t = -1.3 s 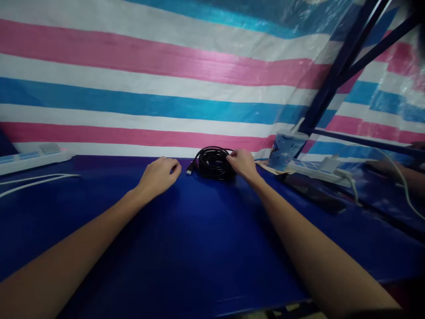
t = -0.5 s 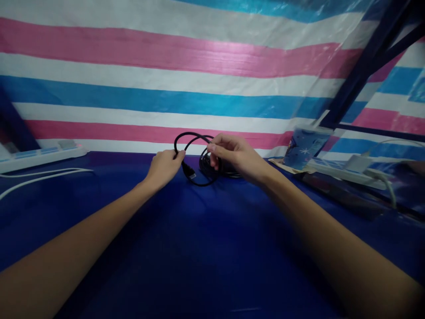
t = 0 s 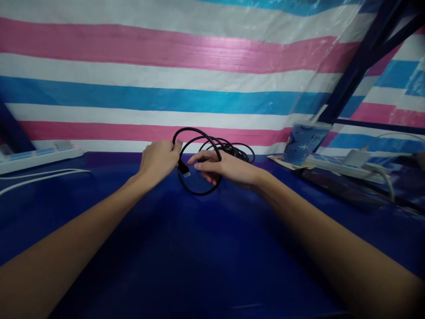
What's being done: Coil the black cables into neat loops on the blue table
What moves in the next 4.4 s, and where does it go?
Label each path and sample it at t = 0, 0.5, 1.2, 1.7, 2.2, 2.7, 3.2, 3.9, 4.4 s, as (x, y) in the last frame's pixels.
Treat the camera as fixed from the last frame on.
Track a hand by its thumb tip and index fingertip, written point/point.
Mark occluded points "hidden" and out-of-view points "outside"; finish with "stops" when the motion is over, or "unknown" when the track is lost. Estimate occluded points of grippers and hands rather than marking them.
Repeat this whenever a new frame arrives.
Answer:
black HDMI cable: (199, 159) (200, 155) (205, 149) (204, 150) (206, 158) (211, 148) (202, 169) (213, 158) (203, 178)
left hand: (183, 141)/(177, 163) (190, 152)/(182, 158) (191, 157)/(189, 148) (192, 142)/(197, 144) (194, 133)/(198, 152) (192, 129)/(204, 145) (212, 141)/(195, 157) (195, 135)/(203, 150) (216, 139)/(202, 162)
right hand: (196, 169)/(190, 168) (205, 160)/(195, 149) (207, 131)/(201, 141) (210, 153)/(215, 154) (203, 140)/(216, 147) (216, 140)/(219, 127) (208, 146)/(215, 154) (217, 141)/(221, 119) (210, 153)/(212, 154)

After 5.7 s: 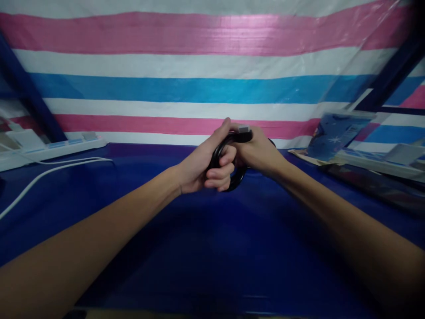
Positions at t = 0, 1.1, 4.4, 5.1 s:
black HDMI cable: (229, 158) (235, 150) (210, 167) (211, 163)
left hand: (232, 120)/(221, 163) (273, 180)/(215, 181) unknown
right hand: (227, 142)/(216, 140) (222, 149)/(233, 154) (217, 170)/(213, 170) (215, 166)/(214, 167)

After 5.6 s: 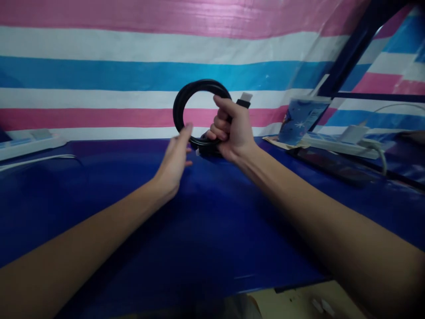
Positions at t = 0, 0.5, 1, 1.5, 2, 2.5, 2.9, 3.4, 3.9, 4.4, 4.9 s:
black HDMI cable: (203, 113) (202, 157) (185, 156) (196, 157) (195, 162) (199, 168) (186, 151) (192, 167) (183, 162) (192, 135) (190, 160)
left hand: (194, 121)/(195, 132) (193, 130)/(194, 147) (185, 151)/(164, 153) (195, 150)/(193, 150) (202, 147)/(192, 160) (198, 162)/(194, 163) (190, 140)/(187, 137) (195, 160)/(182, 163) (204, 196)/(161, 210) (200, 136)/(187, 150) (212, 170)/(174, 185)
right hand: (213, 98)/(228, 119) (194, 144)/(205, 143) (181, 151)/(190, 153) (193, 147)/(200, 149) (198, 156)/(183, 144) (196, 157)/(194, 153) (194, 140)/(192, 138) (194, 140)/(192, 138) (176, 160)/(162, 156) (188, 131)/(200, 144) (180, 155)/(201, 157)

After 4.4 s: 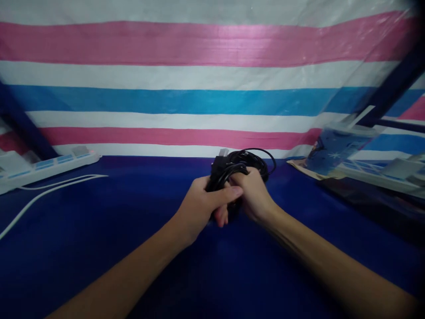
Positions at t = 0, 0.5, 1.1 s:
black HDMI cable: (228, 179) (229, 212) (203, 193)
left hand: (239, 187)/(225, 200) (261, 239)/(218, 247) (209, 188)/(197, 195)
right hand: (221, 170)/(233, 185) (215, 199)/(237, 203) (205, 181)/(209, 189)

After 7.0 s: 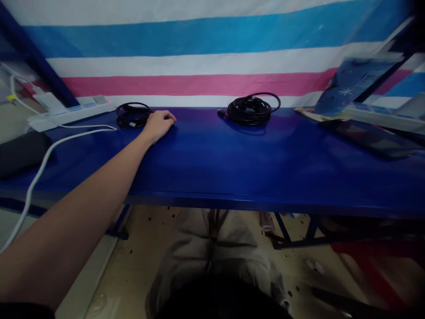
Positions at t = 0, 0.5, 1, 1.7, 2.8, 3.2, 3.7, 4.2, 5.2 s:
black HDMI cable: (250, 110) (250, 110) (250, 110) (246, 91) (230, 106) (236, 102) (224, 107) (236, 106) (244, 95)
left hand: (173, 122)/(176, 121) (185, 119)/(185, 118) (189, 117)/(188, 120) (206, 95)/(205, 114) unknown

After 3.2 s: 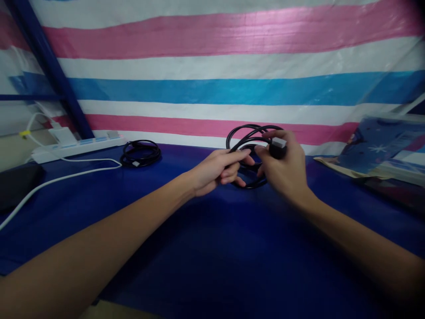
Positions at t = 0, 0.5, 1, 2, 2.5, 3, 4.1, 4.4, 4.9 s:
black HDMI cable: (253, 155) (239, 159) (251, 157) (263, 149) (250, 158) (252, 153) (249, 173) (248, 172) (246, 160)
left hand: (247, 149)/(248, 164) (240, 133)/(222, 164) unknown
right hand: (254, 148)/(262, 136) (244, 153)/(249, 161) (259, 143)/(270, 143) (270, 134)/(273, 131) unknown

